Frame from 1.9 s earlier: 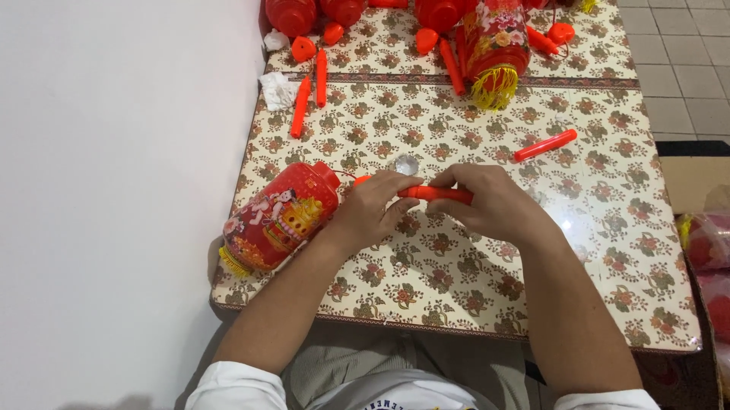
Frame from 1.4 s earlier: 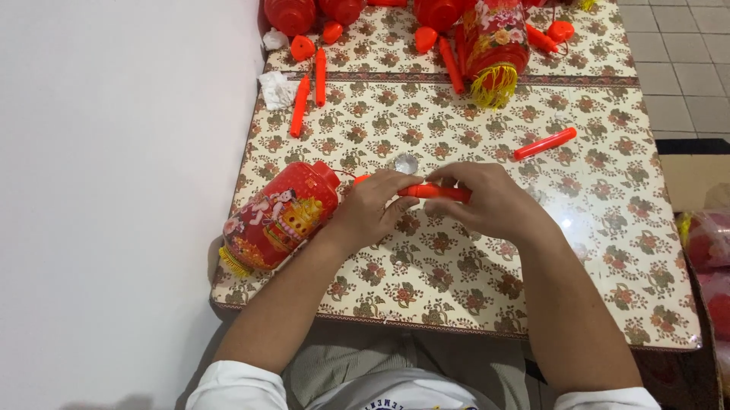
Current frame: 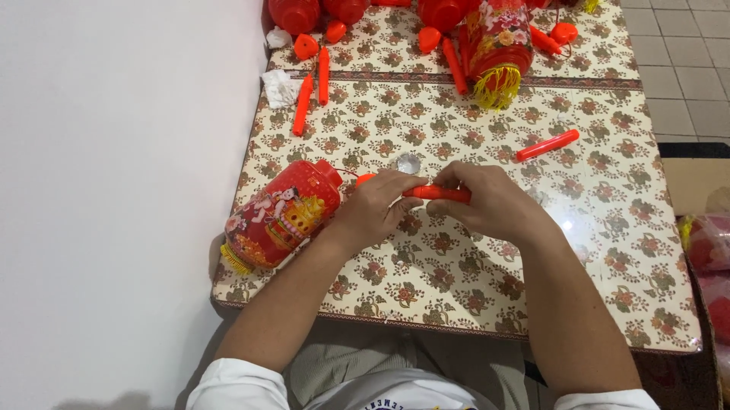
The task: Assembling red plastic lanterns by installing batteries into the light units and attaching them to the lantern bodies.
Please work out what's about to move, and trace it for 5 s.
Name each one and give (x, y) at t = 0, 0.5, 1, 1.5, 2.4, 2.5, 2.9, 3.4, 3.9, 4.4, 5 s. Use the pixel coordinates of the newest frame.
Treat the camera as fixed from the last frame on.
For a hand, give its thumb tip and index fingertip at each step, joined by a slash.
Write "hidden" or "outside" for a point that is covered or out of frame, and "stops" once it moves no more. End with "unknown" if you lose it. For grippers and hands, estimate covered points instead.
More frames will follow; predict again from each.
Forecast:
red plastic lantern with yellow tassel: (283, 215) (283, 215) (283, 215) (283, 215) (323, 208) (343, 209) (388, 201) (387, 207) (375, 205) (327, 214) (287, 210)
red tube battery handle: (441, 194) (427, 194) (427, 196) (428, 199) (455, 166) (458, 161) (455, 170) (451, 173) (457, 168) (447, 183) (448, 201)
red heart-shaped piece on wire: (364, 180) (364, 180) (364, 180) (364, 180) (393, 157) (409, 118) (428, 100) (421, 110) (417, 108) (404, 178) hidden
left hand: (418, 199)/(425, 182) (420, 199)/(426, 182) (422, 202)/(428, 184) (420, 203)/(426, 189) (359, 227)/(326, 158) (371, 213)/(336, 143) (366, 193)/(373, 126) (354, 189)/(371, 136) (358, 187)/(366, 132) (333, 250)/(349, 180) (440, 210)/(432, 188)
right hand: (430, 209)/(435, 190) (433, 193)/(433, 196) (436, 189)/(434, 201) (433, 193)/(432, 203) (464, 167)/(437, 167) (468, 168)/(437, 161) (467, 173)/(432, 171) (459, 175)/(429, 170) (468, 166)/(434, 165) (457, 183)/(432, 193) (448, 211)/(433, 205)

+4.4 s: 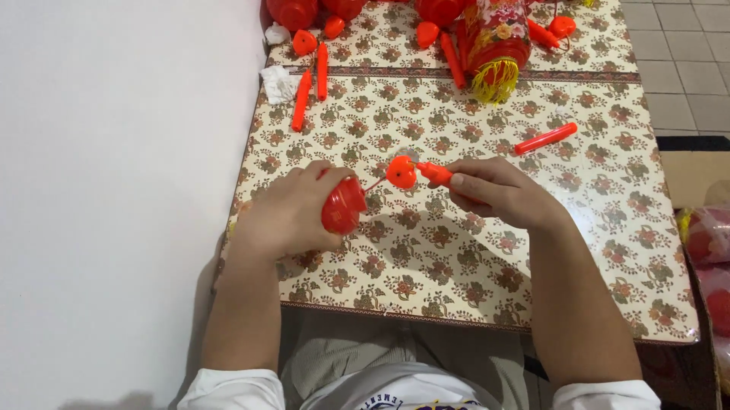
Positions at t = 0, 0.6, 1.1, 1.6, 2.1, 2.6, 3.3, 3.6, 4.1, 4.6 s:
red plastic lantern with yellow tassel: (325, 207) (285, 204) stops
red tube battery handle: (445, 177) (445, 194) (439, 197) (458, 186) (457, 188) (457, 186) stops
red heart-shaped piece on wire: (401, 172) hidden hidden (387, 188) hidden hidden hidden hidden (388, 191) hidden
left hand: (332, 244)/(347, 175) (437, 203)/(430, 182) (430, 206)/(423, 186) (415, 192)/(417, 169) (412, 186)/(411, 185) (408, 184)/(408, 179) (408, 183)/(411, 180) (408, 184)/(414, 179) (412, 187)/(416, 168) (415, 185)/(417, 178)
right hand: (454, 176)/(430, 187) (445, 205)/(430, 199) (435, 205)/(422, 196) (452, 194)/(442, 185) (453, 188)/(441, 184) (455, 188)/(446, 182) (451, 188)/(443, 181) (451, 187)/(445, 178) (464, 186)/(454, 182) (452, 189)/(444, 182)

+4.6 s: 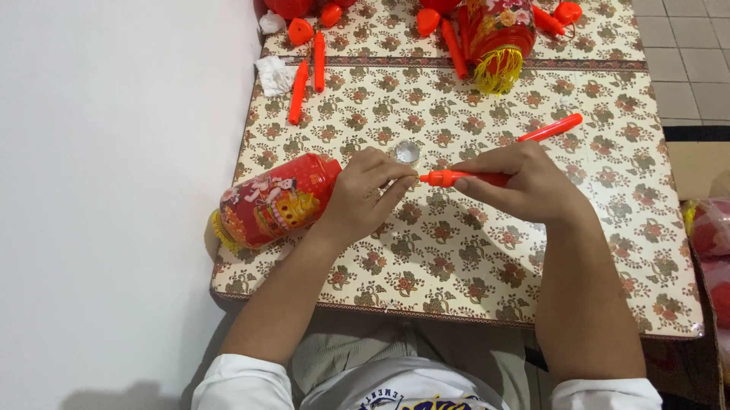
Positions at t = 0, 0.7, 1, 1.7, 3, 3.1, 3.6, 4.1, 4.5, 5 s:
red plastic lantern with yellow tassel: (277, 203) (277, 203) (277, 203) (277, 203) (301, 231) (307, 232) (349, 197) (400, 190) (400, 165) (392, 174)
red tube battery handle: (465, 179) (464, 180) (463, 181) (472, 173) (495, 167) (503, 160) (502, 163) (494, 156) (466, 165) (463, 164)
red heart-shaped piece on wire: hidden hidden hidden (384, 175) (397, 157) (402, 156) (425, 158) (442, 103) (450, 84) (452, 88)
left hand: (416, 178)/(418, 171) (413, 179)/(413, 177) (412, 179)/(412, 177) (400, 176)/(409, 146) (394, 171)/(408, 144) (406, 170)/(420, 150) (381, 243)/(378, 149) (348, 201)/(381, 110) (364, 173)/(395, 92) (331, 214)/(353, 160)
right hand: (454, 182)/(446, 175) (453, 184)/(447, 173) (455, 184)/(449, 175) (472, 178)/(460, 172) (489, 157)/(488, 176) (500, 150)/(496, 167) (500, 154)/(493, 169) (512, 149)/(473, 170) (496, 158)/(444, 179) (489, 166)/(449, 173)

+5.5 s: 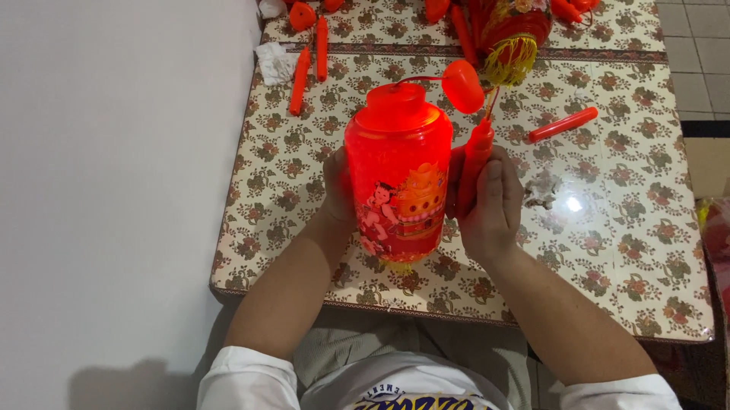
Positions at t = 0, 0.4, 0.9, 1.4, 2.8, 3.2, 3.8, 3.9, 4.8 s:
red plastic lantern with yellow tassel: (399, 178) (403, 176) (396, 149) (395, 152) (406, 174) stops
red tube battery handle: (473, 166) (476, 164) (485, 181) (475, 180) (469, 159) stops
red heart-shaped piece on wire: (463, 87) (466, 85) (446, 93) (445, 92) (459, 86) (467, 88) stops
left hand: (354, 174)/(388, 91) (351, 173)/(386, 85) (366, 174)/(361, 90) (357, 170)/(363, 91) (352, 162)/(406, 103) (350, 158)/(410, 105) stops
right hand: (501, 168)/(454, 169) (503, 167)/(459, 167) (516, 184)/(463, 165) (505, 178)/(453, 160) (498, 164)/(458, 144) (501, 167)/(466, 152) stops

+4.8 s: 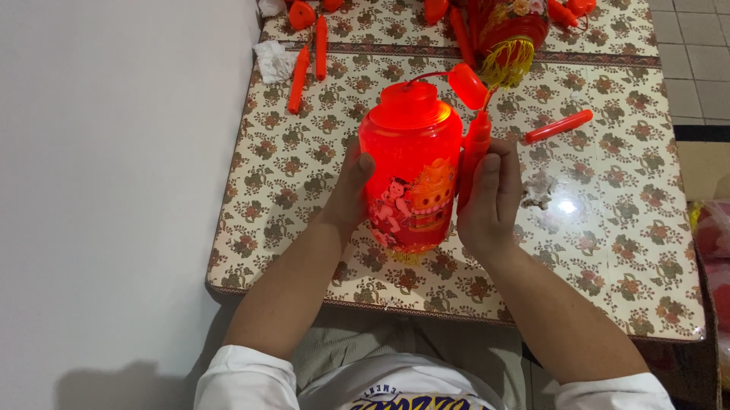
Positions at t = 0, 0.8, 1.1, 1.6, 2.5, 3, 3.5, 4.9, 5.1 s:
red plastic lantern with yellow tassel: (411, 171) (411, 171) (411, 171) (413, 172) (404, 177) (349, 194) (330, 195) (288, 192) (288, 192)
red tube battery handle: (473, 157) (474, 157) (474, 157) (475, 157) (467, 155) (490, 170) (464, 188) (440, 199) (450, 194)
red heart-shaped piece on wire: (469, 85) (468, 87) (468, 86) (468, 87) (456, 86) (438, 148) (385, 160) stops
left hand: (355, 152)/(413, 104) (359, 155)/(415, 104) (356, 155)/(411, 103) (361, 154)/(419, 109) (356, 134)/(427, 149) (370, 213)/(363, 129) (342, 230)/(350, 147) (422, 182)/(415, 194) (418, 178)/(413, 193)
right hand: (501, 162)/(464, 153) (500, 160)/(462, 151) (500, 161)/(462, 152) (500, 161)/(462, 153) (487, 153)/(455, 149) (490, 159)/(489, 186) (465, 185)/(479, 210) (441, 196)/(444, 215) (440, 197)/(441, 202)

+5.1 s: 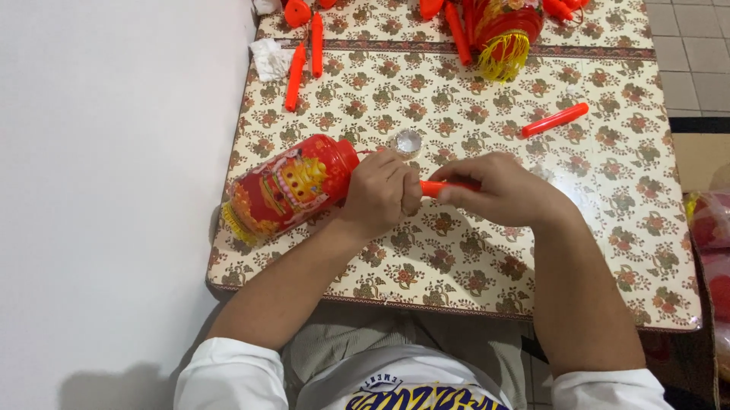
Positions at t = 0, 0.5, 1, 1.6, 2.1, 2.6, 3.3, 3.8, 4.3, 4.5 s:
red tube battery handle: (445, 189) (437, 195) (448, 191) (448, 184) (430, 187) (446, 185) (483, 169) (462, 169) (466, 147) (467, 147)
left hand: (413, 174)/(409, 189) (420, 179)/(411, 193) (417, 174)/(410, 190) (411, 168)/(406, 185) (412, 168)/(404, 188) (411, 167)/(406, 189) (429, 194)/(430, 185) (414, 156)/(438, 176) (416, 167)/(438, 180) (424, 158)/(448, 174)
right hand: (435, 192)/(436, 197) (438, 194)/(441, 206) (437, 212)/(440, 190) (442, 200)/(442, 176) (436, 187)/(432, 179) (434, 197)/(428, 172) (475, 179)/(468, 164) (443, 187)/(456, 148) (464, 151)/(478, 105) (464, 148)/(479, 101)

